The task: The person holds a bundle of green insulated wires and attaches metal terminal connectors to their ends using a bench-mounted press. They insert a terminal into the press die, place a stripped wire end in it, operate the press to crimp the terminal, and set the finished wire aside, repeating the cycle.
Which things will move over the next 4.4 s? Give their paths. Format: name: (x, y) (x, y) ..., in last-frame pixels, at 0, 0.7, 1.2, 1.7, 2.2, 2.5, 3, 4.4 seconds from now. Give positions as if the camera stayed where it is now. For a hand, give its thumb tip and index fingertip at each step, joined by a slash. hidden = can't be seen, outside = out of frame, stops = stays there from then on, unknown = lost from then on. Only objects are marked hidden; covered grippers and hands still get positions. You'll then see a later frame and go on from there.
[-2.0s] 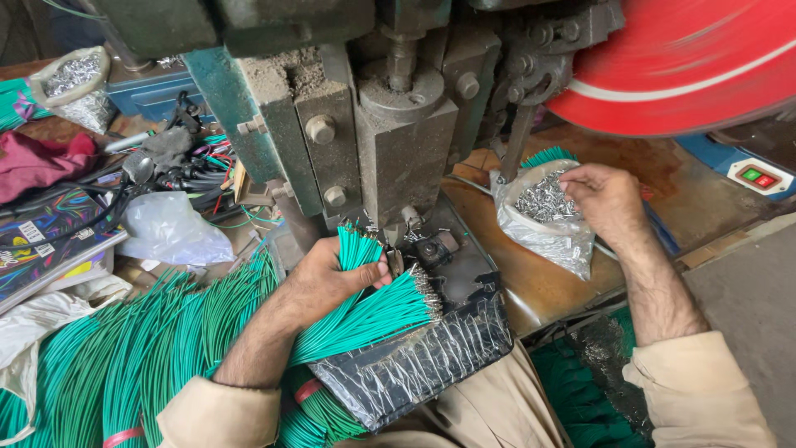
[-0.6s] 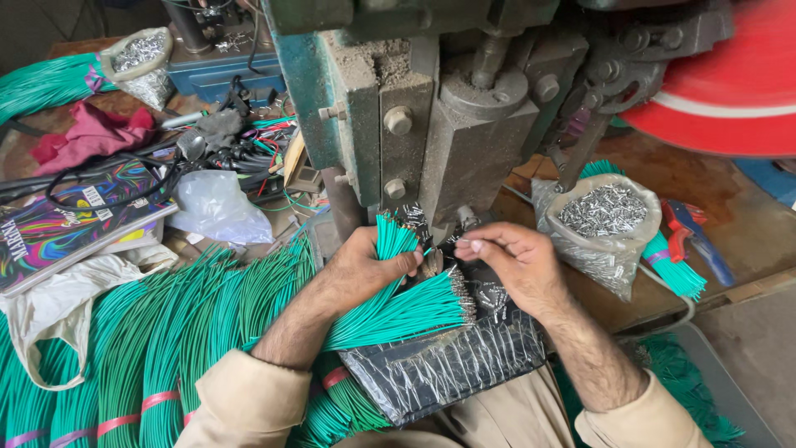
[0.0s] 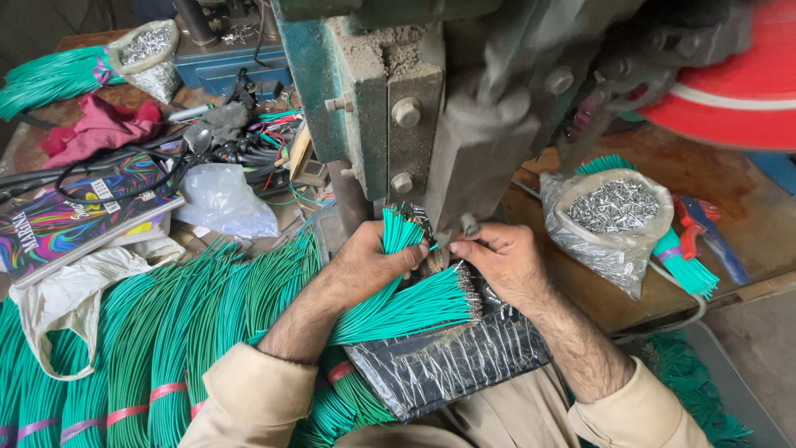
right hand: (457, 248)/(453, 243) (497, 275)/(494, 268) (459, 244)/(452, 239) (452, 248)/(448, 244) (501, 273)/(501, 267) (482, 244)/(473, 238) (454, 248)/(453, 245) (454, 248)/(449, 241)

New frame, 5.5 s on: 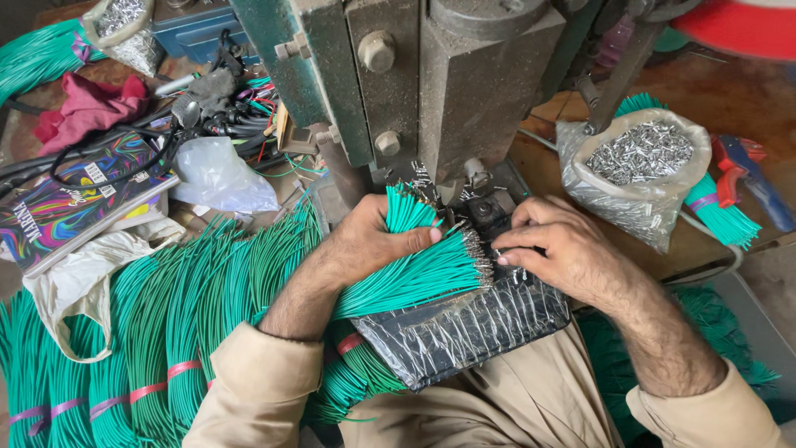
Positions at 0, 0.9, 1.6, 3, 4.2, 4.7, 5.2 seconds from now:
left hand: (435, 238)/(435, 235) (430, 221)/(430, 219) (428, 223)/(428, 222) (435, 227)/(431, 222) (430, 220)/(430, 221) (433, 220)/(430, 225) (431, 222)/(430, 218)
right hand: (505, 257)/(500, 243) (463, 211)/(462, 207) (512, 237)/(508, 225) (500, 226)/(489, 218) (466, 211)/(463, 205) (499, 239)/(490, 230) (503, 202)/(496, 199)

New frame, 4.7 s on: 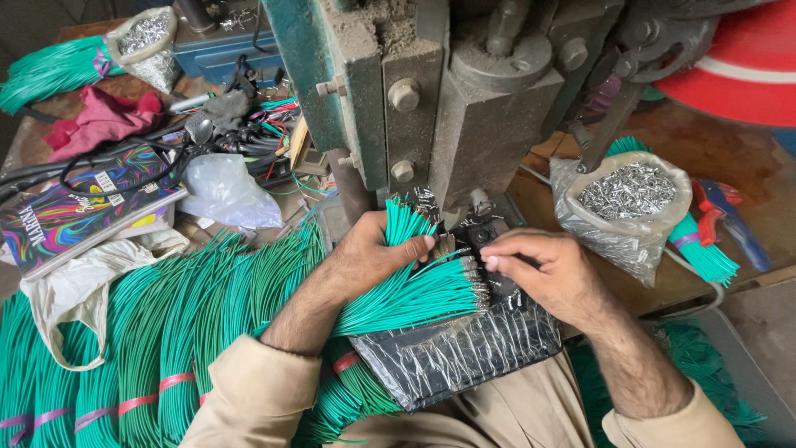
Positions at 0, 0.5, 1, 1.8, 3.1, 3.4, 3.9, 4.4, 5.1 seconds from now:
right hand: (494, 265)/(485, 256) (498, 231)/(492, 227) (464, 236)/(460, 231) (517, 277)/(515, 267) (466, 246)/(459, 235) (523, 286)/(516, 275) (514, 271)/(514, 265) (521, 247)/(511, 238) (463, 237)/(461, 233)

